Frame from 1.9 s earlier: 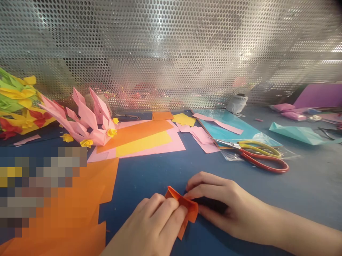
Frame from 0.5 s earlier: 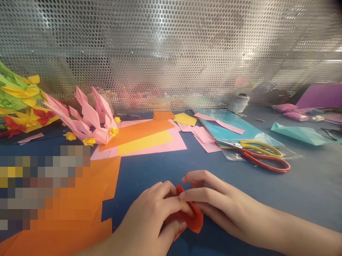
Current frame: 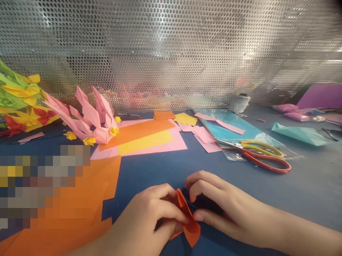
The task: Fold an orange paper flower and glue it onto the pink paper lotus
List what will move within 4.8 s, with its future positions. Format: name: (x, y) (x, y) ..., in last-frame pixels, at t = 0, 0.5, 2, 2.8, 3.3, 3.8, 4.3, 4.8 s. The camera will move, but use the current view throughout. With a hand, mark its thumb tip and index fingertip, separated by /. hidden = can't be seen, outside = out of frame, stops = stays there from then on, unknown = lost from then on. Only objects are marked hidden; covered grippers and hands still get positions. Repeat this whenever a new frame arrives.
small orange folded paper: (188, 220) (185, 223) (187, 225) (189, 224) (189, 224) (189, 223) (191, 224) (190, 210)
left hand: (174, 222)/(188, 241) (174, 233)/(187, 243) (174, 232)/(182, 245) (170, 232)/(186, 240) (170, 232)/(189, 239) (159, 231)/(184, 246) (160, 232)/(184, 239) (170, 223)/(190, 211)
right hand: (194, 210)/(196, 208) (201, 206)/(177, 197) (202, 233)/(201, 228) (206, 205)/(212, 208) (206, 202)/(212, 205) (207, 202)/(213, 205) (200, 195)/(208, 202) (198, 231)/(190, 218)

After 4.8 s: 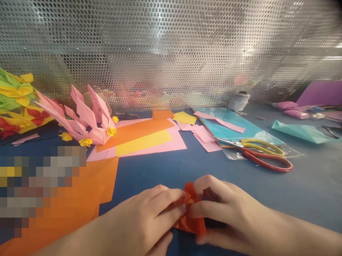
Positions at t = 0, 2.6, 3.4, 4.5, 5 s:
small orange folded paper: (190, 213) (187, 197) (189, 198) (192, 199) (188, 199)
left hand: (170, 227)/(190, 215) (169, 216)/(188, 217) (170, 216)/(186, 217) (176, 219)/(192, 204) (169, 211)/(188, 204)
right hand: (199, 235)/(190, 222) (203, 206)/(181, 199) (203, 197)/(197, 198) (206, 204)/(196, 200) (205, 201)/(197, 199)

